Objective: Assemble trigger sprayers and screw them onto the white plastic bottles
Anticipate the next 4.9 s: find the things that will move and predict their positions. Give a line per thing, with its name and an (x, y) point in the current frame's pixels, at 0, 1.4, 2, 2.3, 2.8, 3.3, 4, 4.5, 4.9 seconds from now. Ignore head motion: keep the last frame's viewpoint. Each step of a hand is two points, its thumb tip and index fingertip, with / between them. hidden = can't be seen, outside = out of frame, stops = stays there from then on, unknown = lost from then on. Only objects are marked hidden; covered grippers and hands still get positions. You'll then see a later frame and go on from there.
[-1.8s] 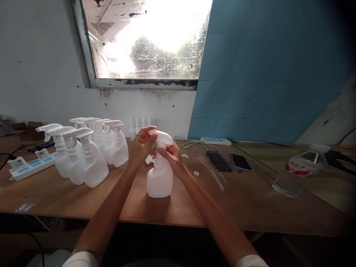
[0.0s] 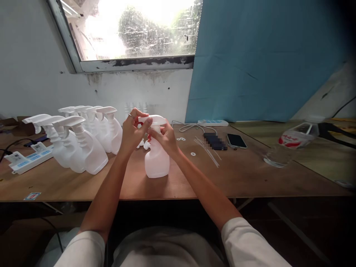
white spray bottle with trigger sprayer: (157, 154) (134, 151) (109, 147) stops
white trigger sprayer head: hidden (169, 146) (169, 146) (171, 148) (173, 155) stops
small white ring washer: (193, 154) (193, 154) (193, 154) (193, 154) (174, 150) (174, 151) (173, 152) (172, 152) hidden
thin translucent dip tube: hidden hidden hidden hidden hidden hidden (206, 149) (187, 121) (185, 123)
left hand: (153, 120)/(146, 121) (134, 162)/(127, 149) (137, 155)/(130, 143) (171, 152)/(176, 145) (176, 156)/(171, 147) (175, 156)/(173, 154) (177, 158)/(175, 154) stops
right hand: (152, 130)/(154, 125) (132, 139)/(137, 129) (192, 144)/(192, 145) (192, 156)/(192, 155) (176, 150)/(171, 152) (181, 154)/(174, 153) (203, 148)/(205, 148) (187, 126)/(188, 129) (175, 127)/(180, 139)

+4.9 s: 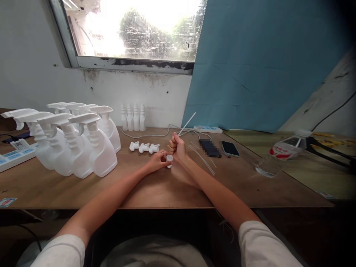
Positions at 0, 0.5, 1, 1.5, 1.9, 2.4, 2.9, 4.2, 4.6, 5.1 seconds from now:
white plastic bottle: (142, 119) (142, 119) (142, 119) (142, 119) (142, 119) (142, 119) (142, 119) (144, 116) (144, 120) (158, 122)
white trigger sprayer head: (169, 159) (169, 160) (170, 161) (170, 161) (170, 160) (170, 161) (169, 162) (190, 144) (191, 143) (195, 143)
thin translucent dip tube: (184, 128) (182, 130) (182, 130) (183, 131) (184, 130) (181, 131) (175, 130) (179, 132) (173, 130) (179, 128)
left hand: (174, 163)/(171, 158) (174, 163)/(170, 160) (175, 163)/(172, 160) (174, 164)/(172, 159) (175, 164)/(172, 159) (174, 164)/(170, 161) (174, 164)/(169, 162) (150, 124)/(152, 119) (147, 109)/(140, 104) (155, 122)/(152, 115)
right hand: (174, 132)/(177, 144) (172, 135)/(177, 146) (173, 133)/(178, 145) (174, 134)/(178, 145) (174, 135)/(179, 145) (172, 136)/(176, 147) (166, 138)/(172, 148) (189, 142)/(188, 142) (191, 142)/(189, 142) (196, 141)/(194, 141)

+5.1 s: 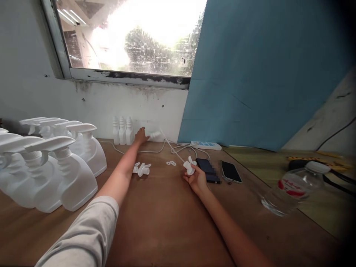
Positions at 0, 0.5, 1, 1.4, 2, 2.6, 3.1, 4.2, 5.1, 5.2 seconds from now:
white plastic bottle: (151, 136) (155, 140) (143, 167) (140, 169) (152, 180) (152, 192) (153, 194) (150, 194) stops
white trigger sprayer head: (190, 166) (206, 162) (222, 159) (218, 161) (171, 144) (157, 149) stops
thin translucent dip tube: (172, 148) (188, 150) (190, 148) (187, 158) hidden hidden hidden hidden hidden hidden
left hand: (148, 136)/(146, 129) (150, 142)/(152, 137) (138, 167)/(138, 156) (139, 172)/(138, 161) (148, 174)/(149, 166) (158, 150)/(158, 139) (161, 149)/(160, 145) (159, 150)/(158, 146) (159, 151)/(156, 142) (155, 154)/(151, 138)
right hand: (190, 165)/(188, 163) (205, 161)/(206, 160) (222, 160)/(223, 159) (218, 161)/(220, 161) (168, 150)/(174, 145) (156, 160)/(156, 158) (157, 161)/(156, 158) (150, 165)/(155, 154) (157, 163)/(157, 162) (156, 163)/(158, 161)

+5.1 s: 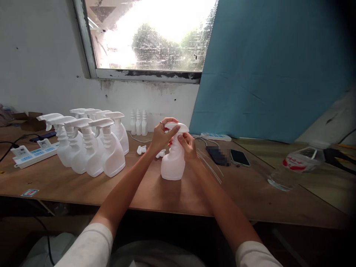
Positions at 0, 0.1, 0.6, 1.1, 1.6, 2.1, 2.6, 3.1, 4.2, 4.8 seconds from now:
white plastic bottle: (174, 161) (173, 161) (174, 161) (160, 160) (126, 154) (116, 153) (106, 153) (98, 152) (101, 154) (101, 154)
white trigger sprayer head: (177, 128) (177, 128) (176, 129) (159, 127) (121, 125) (108, 125) (94, 127) (89, 124) stops
bunch of white trigger sprayer heads: (149, 151) (149, 151) (149, 151) (149, 151) (149, 151) (149, 151) (149, 151) (149, 151) (162, 155) (156, 155)
small white ring washers: (182, 149) (182, 149) (182, 149) (182, 149) (182, 149) (182, 149) (182, 149) (182, 149) (175, 157) (175, 157)
left hand: (181, 126)/(177, 122) (177, 130)/(172, 120) (180, 161)/(170, 144) (158, 168)/(154, 152) (128, 163)/(119, 150) (118, 163)/(108, 150) (107, 162)/(97, 150) (108, 163)/(87, 146) (163, 160)/(166, 150) (151, 152)/(152, 148)
right hand: (179, 136)/(178, 138) (178, 136)/(178, 137) (166, 135)/(172, 139) (151, 141)/(156, 137) (127, 159)/(130, 146) (116, 160)/(119, 146) (106, 161)/(109, 145) (163, 155)/(159, 153) (175, 159)/(170, 156) (167, 162)/(160, 158)

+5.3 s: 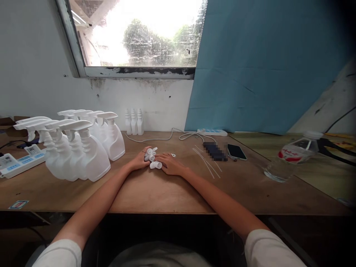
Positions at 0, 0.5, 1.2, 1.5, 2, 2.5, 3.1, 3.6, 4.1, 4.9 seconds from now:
left hand: (151, 162)/(152, 147) (155, 160)/(157, 149) (155, 158)/(158, 150) (158, 161)/(154, 146) (161, 164)/(155, 145) unknown
right hand: (160, 165)/(154, 162) (158, 158)/(157, 157) (162, 157)/(161, 157) (162, 157)/(160, 157) (172, 155)/(169, 154) (164, 147)/(164, 148) (157, 152)/(154, 154) (154, 150)/(152, 152) (168, 148)/(166, 148) (160, 147)/(158, 149)

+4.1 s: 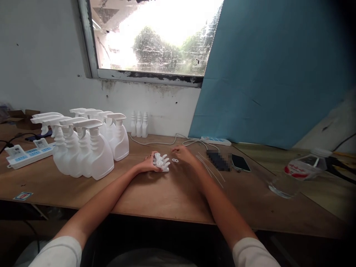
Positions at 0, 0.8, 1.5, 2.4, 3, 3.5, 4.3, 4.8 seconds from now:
right hand: (172, 154)/(170, 153) (165, 152)/(163, 154) (167, 161)/(160, 163) (168, 160)/(159, 161) (160, 162)/(159, 160) (162, 162)/(162, 164) (163, 164)/(160, 164) (164, 169)/(161, 171)

